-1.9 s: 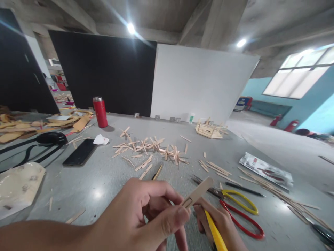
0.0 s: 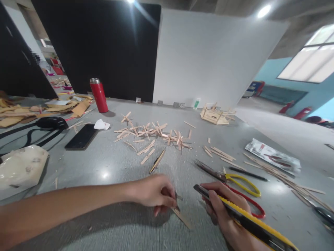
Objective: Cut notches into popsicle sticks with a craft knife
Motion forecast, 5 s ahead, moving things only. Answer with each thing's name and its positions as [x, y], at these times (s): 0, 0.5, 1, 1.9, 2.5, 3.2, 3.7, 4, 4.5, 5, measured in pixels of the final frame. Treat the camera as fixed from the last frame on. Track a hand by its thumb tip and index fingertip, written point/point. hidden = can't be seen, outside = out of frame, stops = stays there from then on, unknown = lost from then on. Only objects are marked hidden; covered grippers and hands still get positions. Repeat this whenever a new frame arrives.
notched wooden popsicle stick: [181, 217] [174, 211] stops
yellow and black craft knife: [245, 219] [219, 231] [218, 232] [212, 235] [221, 235] [219, 236] [222, 235] [220, 236] [218, 238] [221, 236]
left hand: [182, 209]/[172, 210] [183, 206]/[167, 206] stops
right hand: [206, 191]/[202, 188] [180, 211]/[182, 217] [178, 212]/[179, 217] [177, 213]/[179, 220] [180, 212]/[186, 224] [176, 212]/[179, 221] [179, 209]/[184, 222] [177, 211]/[180, 220] [177, 212]/[186, 227] [176, 212]/[179, 219]

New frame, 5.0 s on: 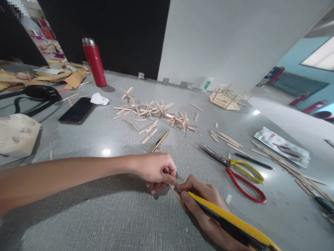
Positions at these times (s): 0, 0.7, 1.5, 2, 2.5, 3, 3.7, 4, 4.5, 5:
notched wooden popsicle stick: [176, 193] [178, 195] [176, 191] [176, 192] [236, 222] [197, 200] [174, 194] [175, 193] [173, 193] [171, 191]
yellow and black craft knife: [228, 220] [233, 224] [219, 226] [223, 226] [230, 234] [238, 244] [213, 216] [213, 214] [208, 217] [199, 221]
left hand: [185, 188]/[169, 186] [187, 188]/[170, 185] [187, 189]/[169, 186] [187, 189]/[169, 185] [205, 228]/[210, 231] [193, 186]/[181, 191] [177, 187]/[167, 185] stops

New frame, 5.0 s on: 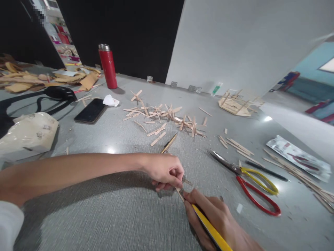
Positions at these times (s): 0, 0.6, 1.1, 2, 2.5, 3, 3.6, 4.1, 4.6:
notched wooden popsicle stick: [181, 195] [184, 198] [183, 197] [193, 196] [250, 226] [207, 182] [204, 181] [197, 181] [194, 181]
yellow and black craft knife: [210, 229] [225, 228] [226, 228] [203, 243] [210, 231] [218, 219] [231, 216] [224, 203] [224, 202]
left hand: [186, 192]/[175, 187] [190, 195]/[175, 187] [187, 193]/[174, 187] [193, 188]/[182, 187] [207, 230]/[232, 240] [199, 184]/[208, 178] [193, 181]/[183, 190] [188, 177]/[179, 186] [184, 177]/[177, 186]
right hand: [189, 204]/[187, 211] [192, 201]/[189, 205] [188, 200]/[187, 201] [197, 218]/[185, 212] unknown

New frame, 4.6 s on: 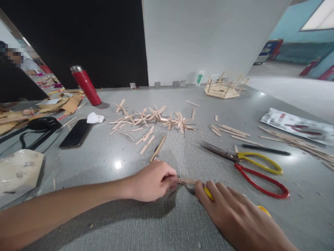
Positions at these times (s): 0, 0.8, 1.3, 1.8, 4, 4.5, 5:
notched wooden popsicle stick: [187, 181] [189, 184] [187, 183] [191, 185] [182, 187] stops
yellow and black craft knife: [222, 197] [230, 219] [224, 191] [242, 220] hidden hidden [227, 213]
left hand: [176, 180]/[170, 192] [176, 182]/[168, 192] [174, 183]/[169, 193] [181, 185]/[168, 195] [178, 188]/[166, 195] stops
right hand: [220, 197]/[200, 189] [213, 203]/[205, 199] [216, 193]/[203, 194] [213, 202]/[209, 198] unknown

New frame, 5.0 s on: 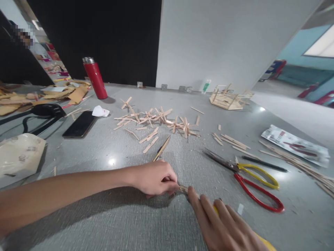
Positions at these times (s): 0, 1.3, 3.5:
notched wooden popsicle stick: [184, 189] [185, 189] [254, 202]
yellow and black craft knife: [227, 220] hidden [224, 201]
left hand: [178, 188]/[167, 195] [177, 187]/[168, 195] [214, 191]/[212, 190]

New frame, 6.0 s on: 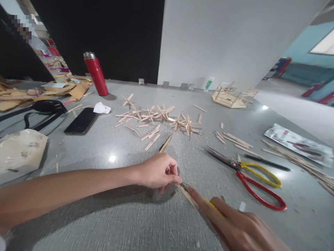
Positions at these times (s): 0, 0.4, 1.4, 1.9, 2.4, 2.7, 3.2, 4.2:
notched wooden popsicle stick: [186, 195] [190, 190] [196, 193] stops
left hand: [189, 185]/[174, 182] [184, 170]/[179, 168] [191, 224]/[200, 201] stops

